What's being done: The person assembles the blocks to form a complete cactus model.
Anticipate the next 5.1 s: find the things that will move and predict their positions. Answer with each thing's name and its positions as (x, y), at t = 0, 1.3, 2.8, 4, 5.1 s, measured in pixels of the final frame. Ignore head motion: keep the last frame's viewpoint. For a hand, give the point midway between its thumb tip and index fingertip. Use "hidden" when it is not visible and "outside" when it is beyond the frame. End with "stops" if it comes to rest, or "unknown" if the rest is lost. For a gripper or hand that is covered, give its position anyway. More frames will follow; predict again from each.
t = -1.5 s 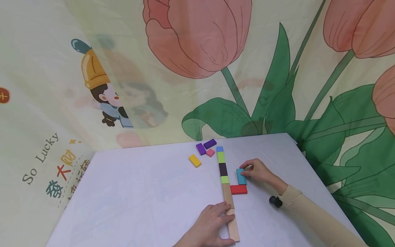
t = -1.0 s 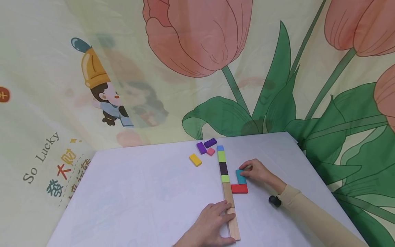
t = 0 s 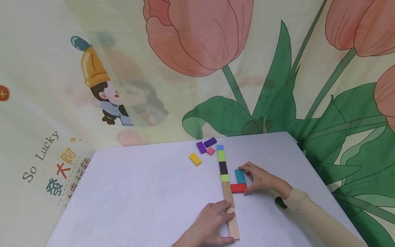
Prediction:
dark purple rectangular block: (210, 142) (209, 142) (236, 158) (236, 163) (237, 162)
right hand: (239, 182) (212, 145) (235, 153) (234, 158) (235, 159)

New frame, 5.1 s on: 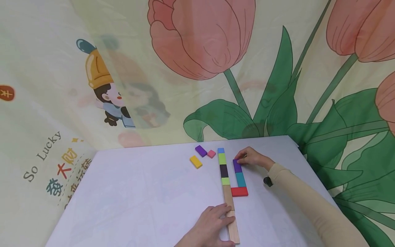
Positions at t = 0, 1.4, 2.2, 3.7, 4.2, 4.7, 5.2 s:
yellow rectangular block: (196, 161) (196, 161) (196, 161) (214, 178) stops
left hand: (236, 233) (236, 233) (207, 181) (214, 180) stops
right hand: (235, 162) (238, 177) stops

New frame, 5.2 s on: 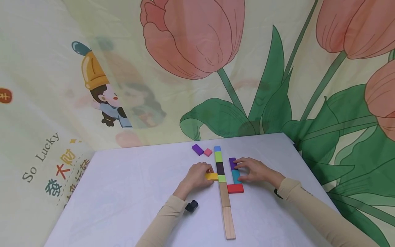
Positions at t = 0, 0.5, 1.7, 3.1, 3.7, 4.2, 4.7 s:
bright purple rectangular block: (197, 149) (197, 149) (196, 149) (202, 165) (204, 166) stops
left hand: (212, 178) (203, 160) (195, 148) (199, 162) (203, 163) stops

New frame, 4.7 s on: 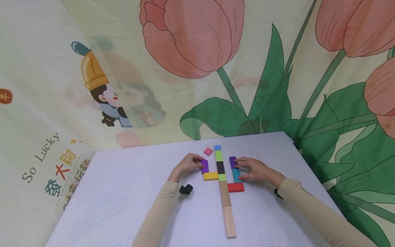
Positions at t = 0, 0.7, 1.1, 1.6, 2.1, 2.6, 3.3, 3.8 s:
left hand: (203, 164) (206, 151) (209, 150) (200, 152) (202, 156) stops

